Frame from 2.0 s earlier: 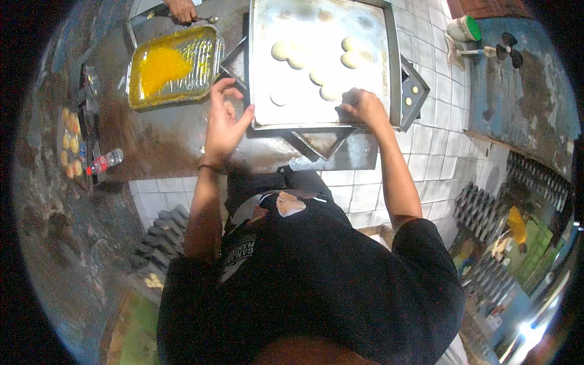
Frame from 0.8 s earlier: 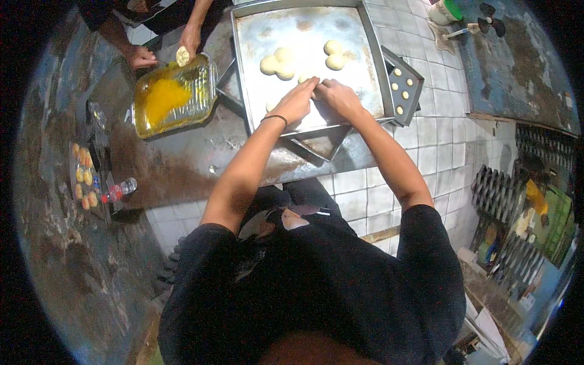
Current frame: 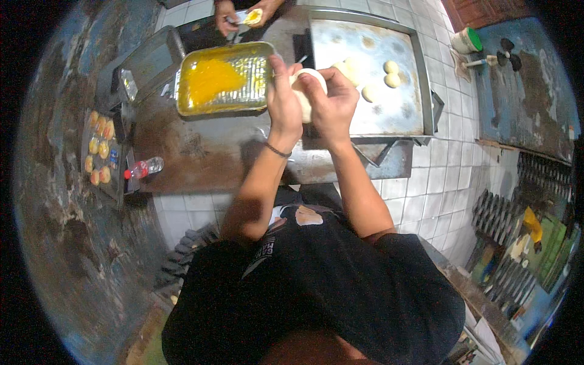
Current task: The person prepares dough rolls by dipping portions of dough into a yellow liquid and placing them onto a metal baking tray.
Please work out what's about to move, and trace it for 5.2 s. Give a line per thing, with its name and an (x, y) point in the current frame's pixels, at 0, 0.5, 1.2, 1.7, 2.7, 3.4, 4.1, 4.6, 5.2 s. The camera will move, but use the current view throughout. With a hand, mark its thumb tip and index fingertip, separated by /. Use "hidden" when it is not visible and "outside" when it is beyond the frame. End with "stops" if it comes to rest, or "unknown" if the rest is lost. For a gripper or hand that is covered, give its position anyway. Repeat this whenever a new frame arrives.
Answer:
pale dough ball: (307, 91) (216, 127) (167, 143) (162, 152) (182, 117) (202, 132) (179, 135) (178, 128) (222, 120)
small metal spoon: (268, 158) (268, 158) (266, 111) (248, 85) (191, 112) (271, 162) stops
left hand: (266, 59)/(307, 73) (233, 123)/(231, 96) (177, 147)/(173, 138) (166, 151)/(169, 146) (198, 119)/(190, 109) (216, 148)/(218, 129) (187, 124)/(199, 119) (180, 116)/(191, 106) (232, 107)/(238, 93)
right hand: (304, 76)/(306, 77) (194, 105)/(205, 97) (272, 122)/(268, 114) (258, 92)/(253, 81) (216, 126)/(192, 115) (199, 156)/(188, 116) (182, 153)/(164, 112) (177, 135)/(182, 112) (232, 128)/(224, 93)

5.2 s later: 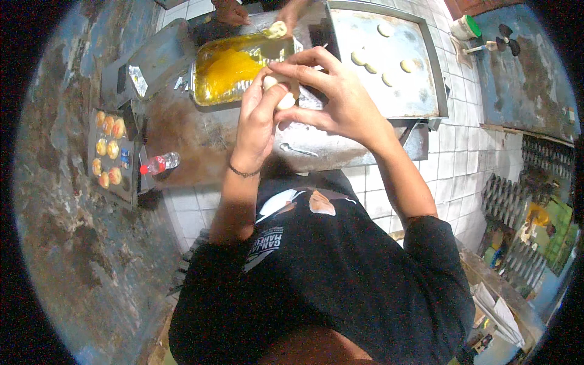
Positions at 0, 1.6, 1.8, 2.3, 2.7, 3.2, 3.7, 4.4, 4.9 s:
pale dough ball: (280, 91) (448, 91) (425, 94) stops
pale dough ball: (408, 66) (408, 66) (408, 66) (408, 66) (402, 68) (338, 67) (267, 79) (218, 124) (192, 127)
small metal spoon: (297, 150) (297, 150) (297, 150) (297, 150) (297, 150) (297, 150) (297, 150) (273, 104) (256, 73)
left hand: (281, 82)/(284, 70) (434, 103)/(438, 76) (410, 92)/(403, 57) (341, 101)/(325, 75) (366, 81)/(353, 65) (316, 44)/(329, 65) (241, 63)/(252, 61) (229, 129)/(227, 124) (210, 125)/(204, 123)
right hand: (287, 101)/(281, 65) (442, 98)/(441, 86) (420, 101)/(421, 87) (415, 84)/(413, 70) (406, 74)/(400, 67) (332, 70)/(334, 66) (267, 54)/(264, 63) (301, 141)/(296, 134) (274, 79)/(265, 73)

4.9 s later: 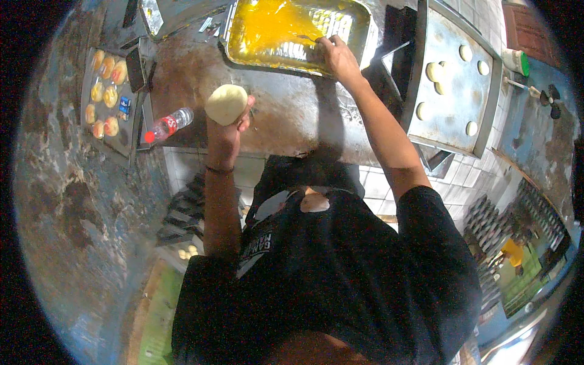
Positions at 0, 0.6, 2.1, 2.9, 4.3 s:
pale dough ball: (226, 104) (228, 96) (312, 116) (307, 117) (479, 147)
small metal spoon: (312, 39) (308, 61) (331, 129) stops
left hand: (251, 104)/(242, 98) (256, 98)/(244, 92) (326, 139)/(328, 99) (312, 119)/(319, 96) (483, 152)/(500, 137)
right hand: (330, 52)/(320, 41) (321, 63)/(317, 61) (321, 120)/(324, 99) (331, 126)/(329, 107) (482, 188)/(489, 167)

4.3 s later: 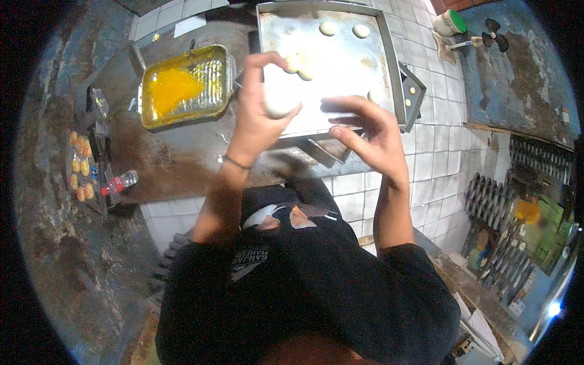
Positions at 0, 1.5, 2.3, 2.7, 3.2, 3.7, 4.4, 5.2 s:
pale dough ball: (281, 93) (338, 101) stops
pale dough ball: (305, 72) (304, 73) (283, 71) (177, 111) (177, 143) (143, 148) (138, 160) (137, 157)
small metal spoon: (222, 159) (222, 159) (222, 159) (222, 145) (223, 126) (224, 108) hidden hidden
left hand: (300, 95)/(284, 63) (320, 97)/(315, 85) (265, 49)/(286, 64) (153, 86)/(182, 77) (187, 152)/(173, 128) (153, 148)/(153, 142) (144, 161)/(144, 152) (148, 156)/(145, 151)
right hand: (329, 136)/(322, 106) (310, 63)/(296, 58) (286, 82)/(291, 73) (181, 77)/(185, 81) (198, 123)/(211, 124) (232, 112)/(227, 102) (224, 67)/(219, 61) (235, 73)/(234, 66)

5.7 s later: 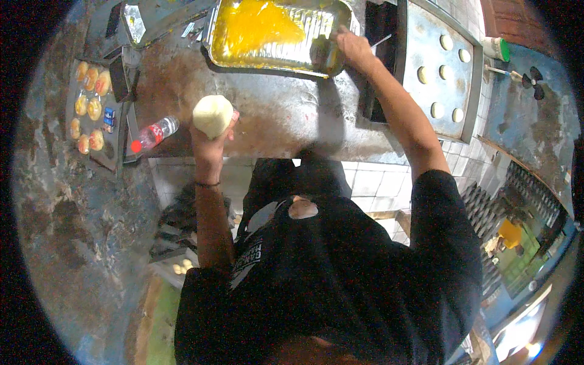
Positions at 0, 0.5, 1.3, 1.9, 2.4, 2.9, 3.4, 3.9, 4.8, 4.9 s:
pale dough ball: (213, 116) (236, 95) (269, 86) (304, 104) (297, 107) (309, 108) (409, 109) (503, 159) (476, 107) (474, 93)
small metal spoon: (332, 39) (302, 66) (326, 124) stops
left hand: (236, 113)/(226, 106) (258, 101)/(244, 91) (292, 96)/(281, 80) (318, 124)/(318, 88) (282, 94)/(301, 82) (312, 94)/(315, 85) (420, 116)/(411, 87) (502, 163)/(509, 147) (465, 111)/(478, 90) (462, 110)/(472, 75)
right hand: (341, 43)/(335, 36) (327, 71)/(314, 67) (330, 130)/(335, 115) (322, 109)/(319, 91) (309, 125)/(309, 88) (330, 113)/(327, 84) (417, 111)/(407, 100) (484, 147)/(481, 131) (475, 115)/(473, 101) (470, 95)/(472, 87)

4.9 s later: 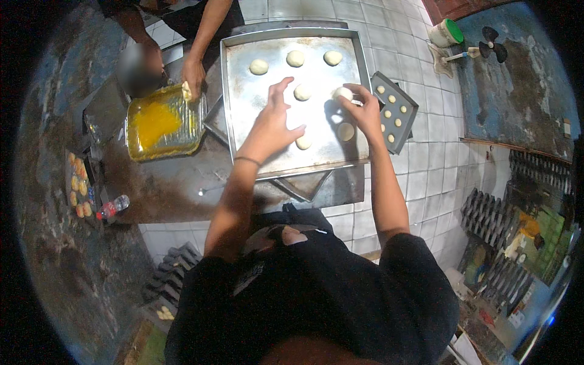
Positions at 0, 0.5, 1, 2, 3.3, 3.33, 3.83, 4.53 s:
small metal spoon: (212, 190) (212, 190) (212, 190) hidden (294, 121) (293, 123) (228, 196) (231, 202)
left hand: (305, 129)/(291, 81) (223, 166)/(199, 141) (162, 179)/(144, 170) (130, 205)/(121, 200) (168, 199)/(156, 189) (169, 199)/(156, 189) (169, 213)/(154, 206) (180, 219)/(166, 211)
right hand: (338, 101)/(343, 89) (346, 77)/(348, 71) (300, 92)/(302, 79) (207, 103)/(206, 93) (300, 126)/(302, 116) (299, 128)/(301, 117) (239, 197)/(236, 191) (282, 126)/(275, 111)

